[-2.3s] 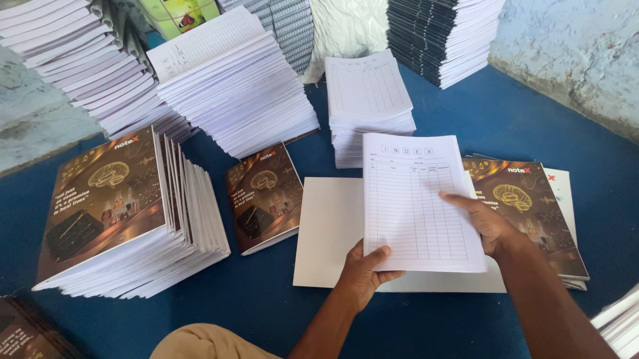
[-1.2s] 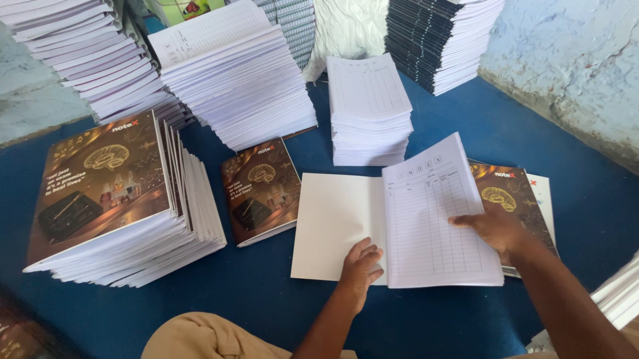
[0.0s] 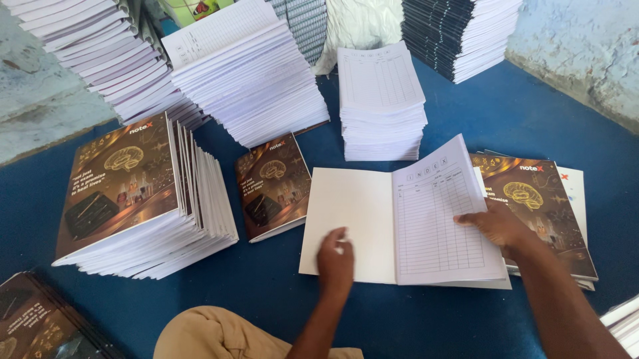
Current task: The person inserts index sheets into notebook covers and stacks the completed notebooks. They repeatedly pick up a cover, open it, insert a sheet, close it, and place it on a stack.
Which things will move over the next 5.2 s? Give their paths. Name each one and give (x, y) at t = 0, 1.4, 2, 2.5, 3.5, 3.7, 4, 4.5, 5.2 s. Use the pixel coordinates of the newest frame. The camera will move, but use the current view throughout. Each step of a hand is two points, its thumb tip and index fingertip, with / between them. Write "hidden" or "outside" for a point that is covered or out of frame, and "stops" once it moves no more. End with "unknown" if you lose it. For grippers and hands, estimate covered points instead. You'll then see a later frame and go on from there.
white index sheet bundle: (444, 219) (441, 217) (441, 220) (456, 220) (439, 286) (437, 286) (438, 287) (430, 284) (423, 281)
brown noteX notebook cover: (389, 227) (385, 212) (402, 192) (416, 206) (420, 217) (421, 219) stops
left hand: (348, 241)/(345, 230) (381, 258)/(367, 239) (406, 257)/(400, 236) (428, 273)/(393, 243) (387, 280)/(400, 249) (389, 277)/(400, 250) (396, 278)/(401, 252) (378, 253)/(380, 237) (373, 230)/(378, 235)
right hand: (457, 220)/(463, 213) (454, 218)/(461, 209) (444, 221)/(449, 215) (448, 221)/(449, 218) (445, 227)/(440, 227) (451, 217)/(447, 228) (464, 202)/(454, 214) (446, 225)/(446, 227) (442, 223)/(446, 226)

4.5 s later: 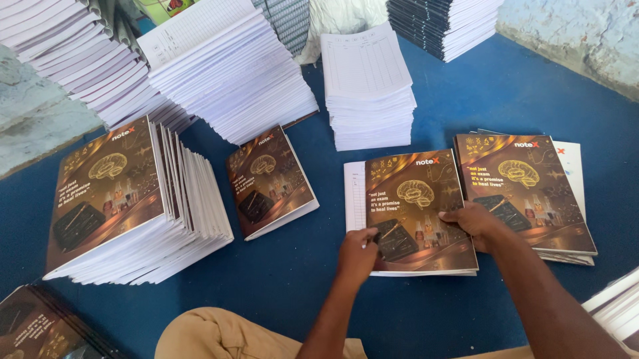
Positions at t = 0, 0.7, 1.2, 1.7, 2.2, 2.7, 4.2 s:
white index sheet bundle: (427, 273) (420, 271) (412, 194) (402, 113) (412, 137) (414, 139) (418, 137)
brown noteX notebook cover: (417, 211) (415, 212) (403, 181) (404, 174) (407, 184) (411, 188) (413, 183)
left hand: (373, 245)/(375, 229) (367, 222)/(373, 227) (367, 208)/(369, 197) (366, 207)/(364, 189) (368, 212)/(361, 192) (366, 216)/(365, 198) (369, 216)/(369, 201)
right hand: (441, 212)/(442, 214) (436, 210)/(441, 213) (432, 195)/(433, 191) (433, 193)/(433, 188) (430, 204)/(431, 195) stops

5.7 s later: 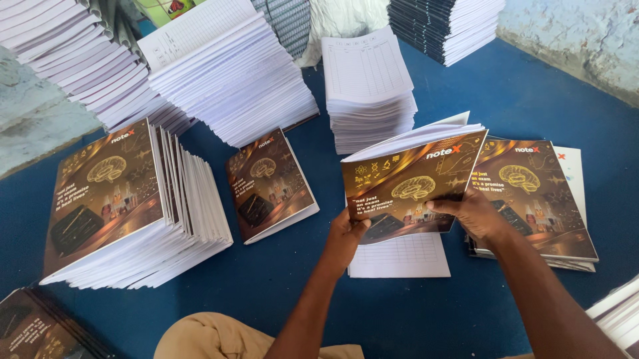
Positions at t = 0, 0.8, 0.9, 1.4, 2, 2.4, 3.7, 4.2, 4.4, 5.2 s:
brown noteX notebook cover: (411, 187) (410, 190) (410, 191) (395, 190) (400, 201) (398, 204) (300, 189) (258, 170) (255, 170) (264, 180)
left hand: (370, 222)/(371, 213) (376, 220)/(379, 215) (375, 220)/(378, 214) (367, 215)/(370, 210) (364, 240)/(368, 233) (369, 259)/(378, 257) (315, 232)/(316, 228) (271, 206)/(273, 203) (268, 203)/(268, 202) (272, 212)/(273, 209)
right hand: (430, 209)/(430, 199) (426, 206)/(437, 180) (425, 205)/(440, 178) (424, 203)/(432, 199) (422, 202)/(427, 202) (419, 204)/(425, 206) (405, 222)/(407, 229) (404, 229)/(408, 231) stops

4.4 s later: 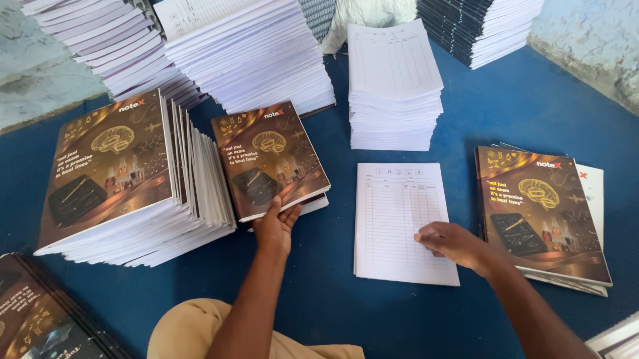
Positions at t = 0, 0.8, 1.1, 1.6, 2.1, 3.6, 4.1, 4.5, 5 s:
brown noteX notebook cover: (271, 161) (277, 172) (278, 170) (277, 173) (281, 177) stops
brown noteX notebook cover: (542, 213) (542, 213) (542, 213) (542, 213) (542, 213) (542, 213) (542, 213) (542, 214) (508, 214)
left hand: (278, 196)/(277, 194) (279, 205)/(280, 202) (280, 202)/(281, 204) (279, 214)/(286, 221) (279, 220)/(286, 226) (313, 233)/(307, 223) (337, 238)/(327, 220) (393, 268)/(380, 237) (418, 272)/(401, 251)
right hand: (417, 237)/(421, 239) (416, 234)/(424, 235) (417, 236)/(422, 235) (418, 237)/(424, 235) (416, 243)/(424, 238) (491, 214)/(504, 205) (472, 226)/(511, 228) (476, 243)/(504, 231) (450, 229)/(469, 235)

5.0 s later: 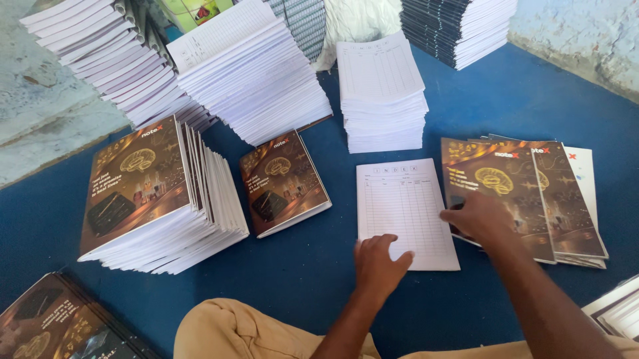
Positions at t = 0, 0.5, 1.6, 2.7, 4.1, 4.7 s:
brown noteX notebook cover: (496, 199) (469, 198) (433, 193) (437, 189) (398, 206) (397, 208)
left hand: (410, 257)/(394, 240) (440, 239)/(439, 235) (396, 244)/(397, 237) (411, 253)/(383, 236) (392, 248)/(403, 254) (378, 246)/(396, 264)
right hand: (440, 217)/(460, 222) (417, 215)/(435, 221) (460, 197)/(471, 208) (471, 181)/(475, 172) (401, 226)/(419, 202) (402, 240)/(418, 209)

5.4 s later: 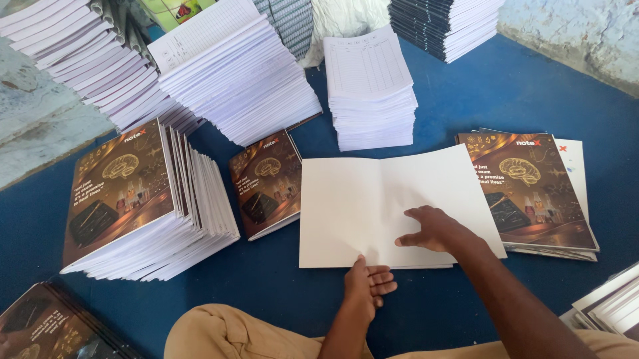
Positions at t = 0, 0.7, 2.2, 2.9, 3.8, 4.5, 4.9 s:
left hand: (359, 258)/(386, 269) (381, 256)/(364, 237) (362, 198)/(359, 208) (326, 115)/(330, 121) (331, 103)/(326, 105) (343, 88)/(340, 94) (352, 99)/(350, 99)
right hand: (398, 246)/(411, 212) (400, 249)/(412, 217) (401, 259)/(399, 219) (398, 260)/(396, 220) (393, 262)/(394, 222) stops

